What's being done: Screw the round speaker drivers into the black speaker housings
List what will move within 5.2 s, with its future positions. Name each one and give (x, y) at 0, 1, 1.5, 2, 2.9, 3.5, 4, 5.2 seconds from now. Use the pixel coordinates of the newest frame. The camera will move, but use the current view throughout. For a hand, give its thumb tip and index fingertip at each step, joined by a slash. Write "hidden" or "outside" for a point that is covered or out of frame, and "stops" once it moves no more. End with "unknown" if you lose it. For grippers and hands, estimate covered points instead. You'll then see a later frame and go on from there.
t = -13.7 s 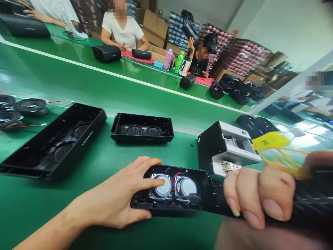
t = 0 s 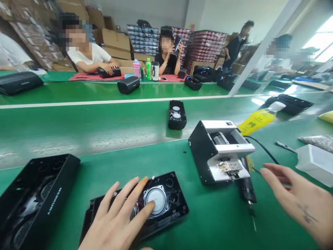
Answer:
black electric screwdriver: (247, 185) outside hidden hidden (272, 158) (238, 149) (232, 146) hidden
black speaker housing: (138, 212) hidden hidden (166, 216) (174, 226) stops
round speaker driver: (132, 210) hidden hidden (163, 214) (171, 217) (172, 218) (172, 216) (169, 217)
round speaker driver: (156, 201) hidden hidden (186, 216) (193, 219) (193, 220) (192, 218) (192, 217)

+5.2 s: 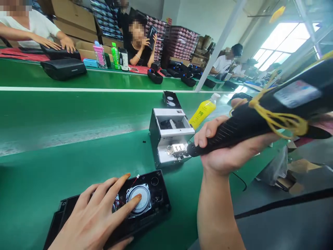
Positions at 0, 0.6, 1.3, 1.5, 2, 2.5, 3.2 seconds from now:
black electric screwdriver: (265, 115) (241, 109) (192, 149) (150, 138) (124, 136) (121, 136) (110, 144)
black speaker housing: (117, 212) (116, 207) (108, 216) (108, 217) (94, 225) (89, 227) (88, 228)
round speaker driver: (112, 205) (108, 208) (99, 217) (98, 217) hidden hidden hidden
left hand: (119, 221)/(140, 198) (110, 225)/(134, 204) (111, 240)/(138, 205) (117, 241)/(140, 203) (126, 241)/(139, 204) (126, 238)/(136, 203) (124, 238)/(136, 205)
right hand: (309, 117)/(234, 102) (262, 115)/(207, 114) (232, 116)/(193, 104) unknown

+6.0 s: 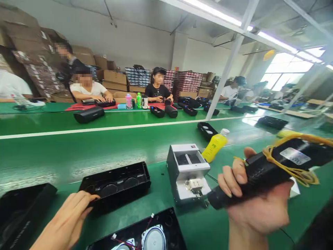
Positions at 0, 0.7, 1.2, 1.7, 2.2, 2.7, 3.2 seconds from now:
black electric screwdriver: (268, 169) (235, 159) (226, 185) (147, 169) (141, 171) (135, 170) (126, 174)
black speaker housing: (139, 237) (139, 237) outside outside outside outside outside
black speaker housing: (116, 186) (111, 195) stops
round speaker driver: (123, 247) (123, 247) outside outside outside outside outside
right hand: (297, 174)/(245, 150) (242, 169)/(213, 154) (247, 179)/(223, 149) (151, 177)/(133, 201) (145, 183)/(129, 203) (139, 186)/(129, 195) (132, 189)/(129, 210)

